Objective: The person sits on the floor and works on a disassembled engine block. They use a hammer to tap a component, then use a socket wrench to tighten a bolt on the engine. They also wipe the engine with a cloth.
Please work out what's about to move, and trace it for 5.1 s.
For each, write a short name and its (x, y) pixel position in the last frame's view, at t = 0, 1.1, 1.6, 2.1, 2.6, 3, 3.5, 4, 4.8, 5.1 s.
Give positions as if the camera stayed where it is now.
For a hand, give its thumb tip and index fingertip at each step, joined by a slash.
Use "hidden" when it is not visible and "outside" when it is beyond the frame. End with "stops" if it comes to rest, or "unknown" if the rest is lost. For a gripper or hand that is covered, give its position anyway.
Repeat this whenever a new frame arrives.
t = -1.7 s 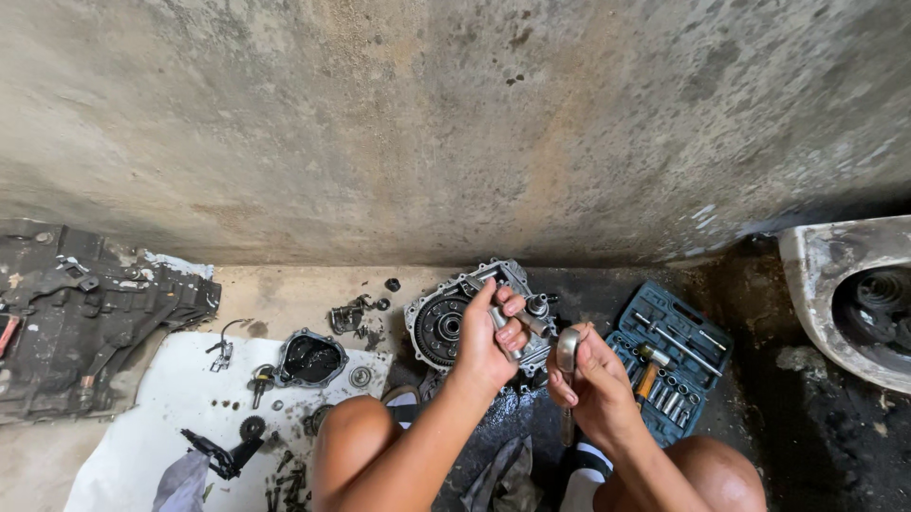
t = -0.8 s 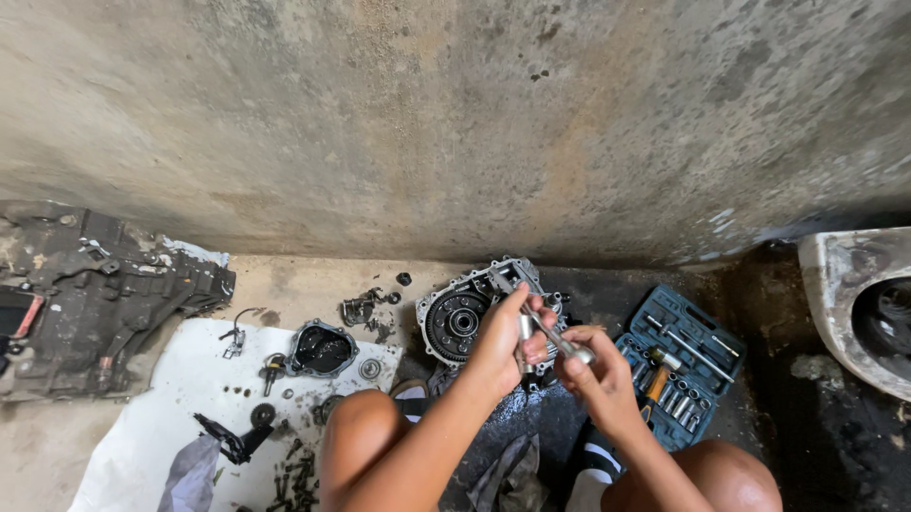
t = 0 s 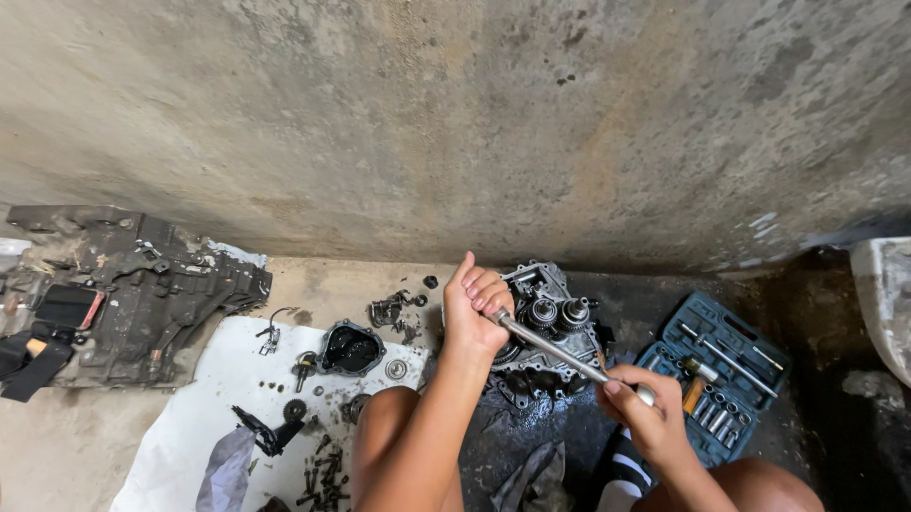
ratchet wrench with extension and socket: (555, 351) (703, 329) (820, 381) (758, 401) (602, 375) (598, 354) (580, 355) (567, 358) (569, 344) (597, 325)
stained grey rag: (532, 481) (532, 481) (529, 485) (538, 473) (596, 426) (580, 403) (656, 381) (607, 361) (626, 361) (672, 376)
left hand: (468, 253)/(464, 288) (522, 435)/(513, 430) outside/(536, 508) outside/(547, 510) (560, 414)/(577, 417) (521, 365)/(528, 359) (564, 350)/(575, 338) (468, 292)/(496, 289) (515, 282)/(555, 298) (596, 316)/(611, 340)
right hand: (615, 387)/(603, 397) (803, 399)/(748, 419) outside (870, 494)/(808, 503) (672, 414)/(639, 428) (666, 401)/(633, 411) (628, 404)/(601, 412) (632, 404)/(607, 420) (598, 396)/(585, 414) (572, 404)/(592, 372)

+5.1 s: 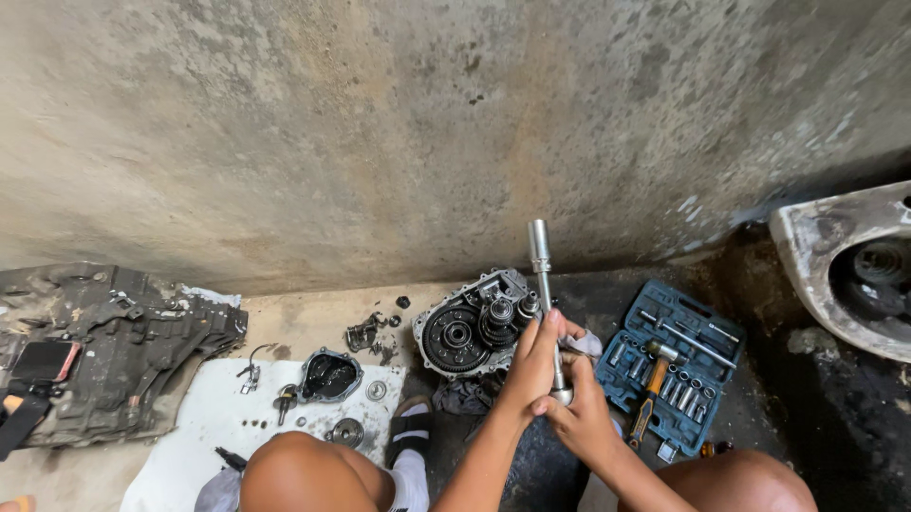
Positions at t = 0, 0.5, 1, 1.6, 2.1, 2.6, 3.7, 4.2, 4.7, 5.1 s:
ratchet wrench with extension and socket: (548, 320) (519, 296) (566, 323) (517, 299) (546, 317) (584, 338) (641, 339) (630, 350) (624, 365) (624, 384)
stained grey rag: (581, 343) (555, 377) (573, 438) (567, 336) (571, 361) (573, 389) (617, 421) (623, 423) (602, 425) (624, 428)
left hand: (545, 311)/(562, 333) (518, 300)/(525, 337) (561, 333)/(572, 351) (528, 307)/(535, 299) (543, 326)/(560, 311) (576, 346)/(585, 350) (621, 421)/(612, 386) (609, 399)/(610, 409) (579, 397)/(598, 406) (616, 436)/(607, 419)
right hand: (533, 396)/(552, 365) (623, 328)/(597, 321) (611, 342)/(608, 329) (561, 382)/(569, 369) (559, 387)/(557, 389) (603, 323)/(576, 325) (664, 309)/(635, 319) (656, 312)/(634, 321) (668, 305)/(643, 330) (656, 315)/(645, 340)

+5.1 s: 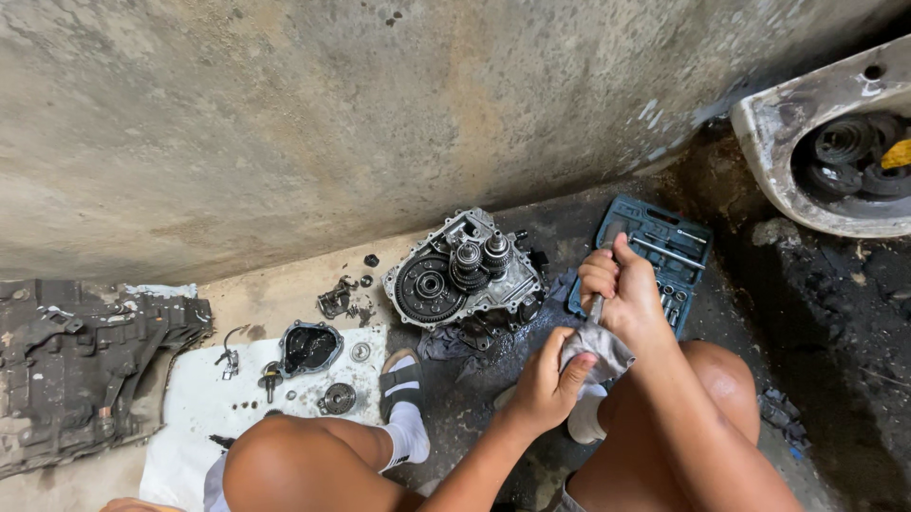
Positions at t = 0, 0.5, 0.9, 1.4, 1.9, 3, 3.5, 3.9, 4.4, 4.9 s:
ratchet wrench with extension and socket: (596, 306) (585, 289) (534, 285) (503, 294) (515, 291) (532, 278) (559, 297) (533, 308) (525, 316) (506, 300)
stained grey rag: (598, 351) (541, 314) (464, 275) (425, 349) (501, 289) (466, 351) (500, 373) (513, 387) (493, 304) (464, 291)
left hand: (591, 359)/(583, 343) (571, 302)/(551, 310) (435, 250)/(466, 267) (480, 272)/(484, 264) (518, 283)/(509, 276) (451, 287)/(462, 314) (511, 324)/(504, 371) (506, 288)/(534, 329) (508, 298)/(514, 309) (456, 264)/(480, 242)
right hand: (623, 230)/(614, 257) (639, 234)/(635, 265) (578, 296)/(535, 277) (518, 309)/(515, 331) (521, 304)/(512, 316) (581, 263)/(583, 302) (592, 258)/(586, 282) (545, 297)/(551, 315) (532, 318)/(522, 314) (531, 317)/(530, 314)

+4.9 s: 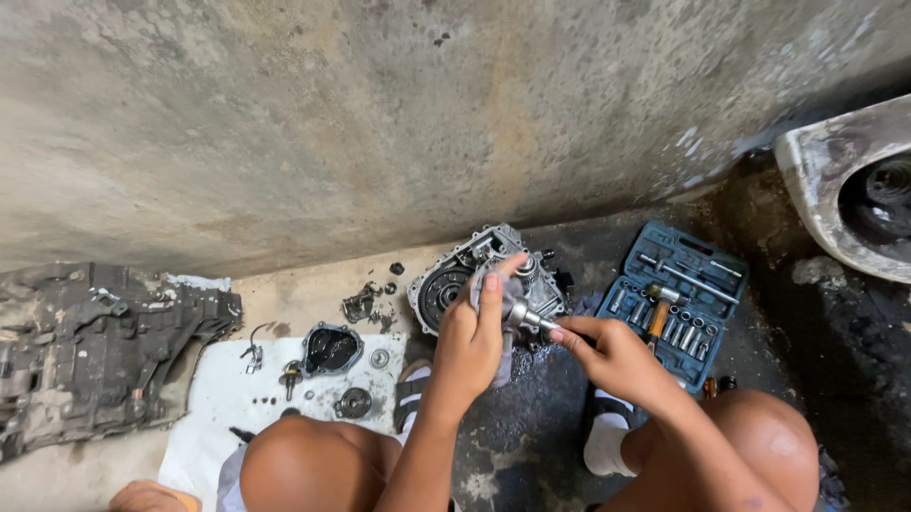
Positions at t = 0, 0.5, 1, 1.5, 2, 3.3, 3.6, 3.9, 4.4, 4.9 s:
ratchet wrench with extension and socket: (532, 319) (530, 318) (565, 320) (574, 325) (582, 339) (494, 265) (502, 269) (523, 266) (568, 280) (598, 288)
stained grey rag: (492, 306) (487, 321) (572, 343) (554, 329) (549, 338) (555, 314) (572, 321) (569, 320) (563, 337) (541, 346)
left hand: (487, 278)/(512, 259) (479, 215)/(475, 237) (571, 318)/(561, 288) (551, 298)/(534, 286) (538, 307)/(522, 310) (521, 282)/(529, 277) (537, 298)/(549, 290) (537, 300)/(545, 292) (537, 345)/(533, 338) (495, 330)/(522, 339)
right hand: (556, 337)/(555, 335) (549, 336)/(550, 338) (560, 348)/(557, 334) (559, 338)/(547, 318) (562, 340)/(552, 327) (542, 341)/(556, 297) (555, 334)/(567, 301) (563, 327)/(558, 311) (599, 311)/(580, 315) (620, 300)/(608, 313)

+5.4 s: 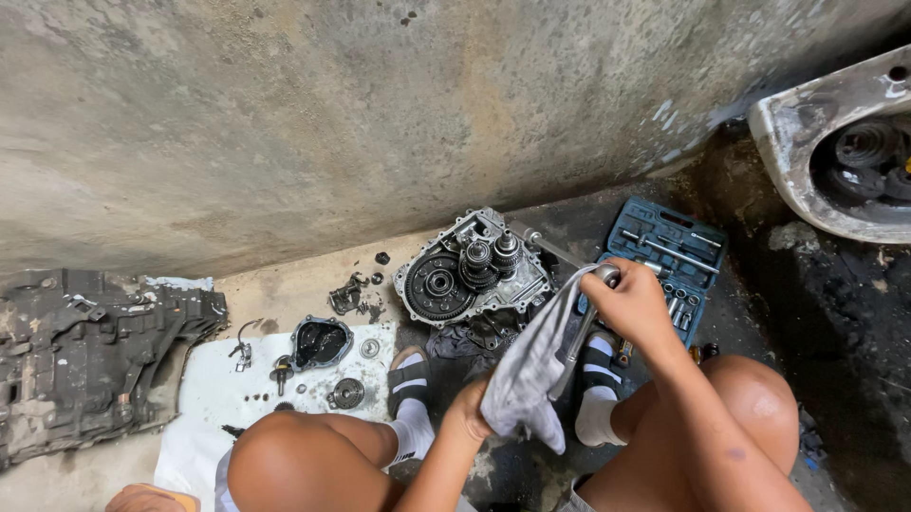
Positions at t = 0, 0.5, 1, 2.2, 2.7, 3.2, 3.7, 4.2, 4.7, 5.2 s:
ratchet wrench with extension and socket: (587, 273) (570, 264) (492, 278) (499, 301) (496, 293) (499, 290) (504, 299) (523, 269) (510, 292) (512, 283)
stained grey rag: (532, 367) (490, 354) (521, 306) (485, 269) (459, 256) (443, 240) (428, 244) (416, 238) (417, 241) (422, 244)
left hand: (527, 368)/(553, 358) (463, 320)/(494, 312) (518, 306)/(526, 297) (487, 268)/(492, 278) (450, 249)/(461, 241) (407, 219)/(439, 217) (456, 234)/(452, 223) (391, 204)/(401, 200) (362, 231)/(402, 206) (397, 238)/(417, 218)
right hand: (587, 279)/(596, 294) (580, 287)/(586, 292) (526, 342)/(526, 289) (521, 365)/(526, 346) (522, 335)/(518, 355) (540, 315)/(541, 346) (519, 332)/(527, 329) (552, 308)/(544, 322) (535, 319)/(544, 341) (538, 319)/(543, 327)

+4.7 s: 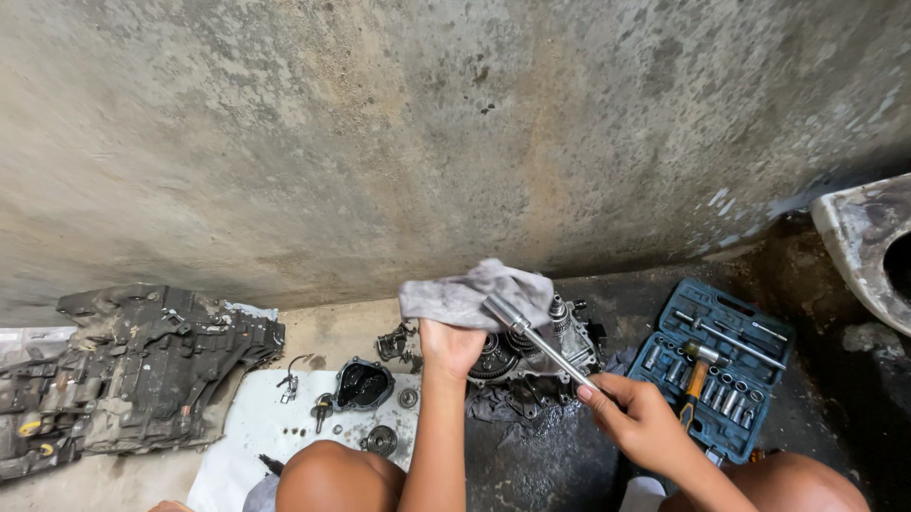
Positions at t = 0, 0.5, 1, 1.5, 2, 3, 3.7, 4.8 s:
ratchet wrench with extension and socket: (558, 358) (561, 350) (551, 354) (552, 355) (557, 352) (561, 350) (547, 364) (554, 416)
stained grey rag: (473, 299) (476, 302) (469, 287) (448, 275) (488, 298) (505, 302) (505, 299) (498, 408)
left hand: (424, 284)/(462, 265) (455, 294)/(475, 277) (492, 284)/(499, 281) (435, 248)/(454, 249) (500, 288)/(511, 289) (483, 284)/(507, 281) (467, 261)/(481, 277) (512, 394)/(518, 398)
right hand: (581, 389)/(590, 414) (585, 389)/(589, 399) (576, 388)/(582, 406) (585, 393)/(586, 410) (587, 390)/(589, 402) (590, 386)/(588, 404) (573, 396)/(573, 418) (576, 408)/(589, 418)

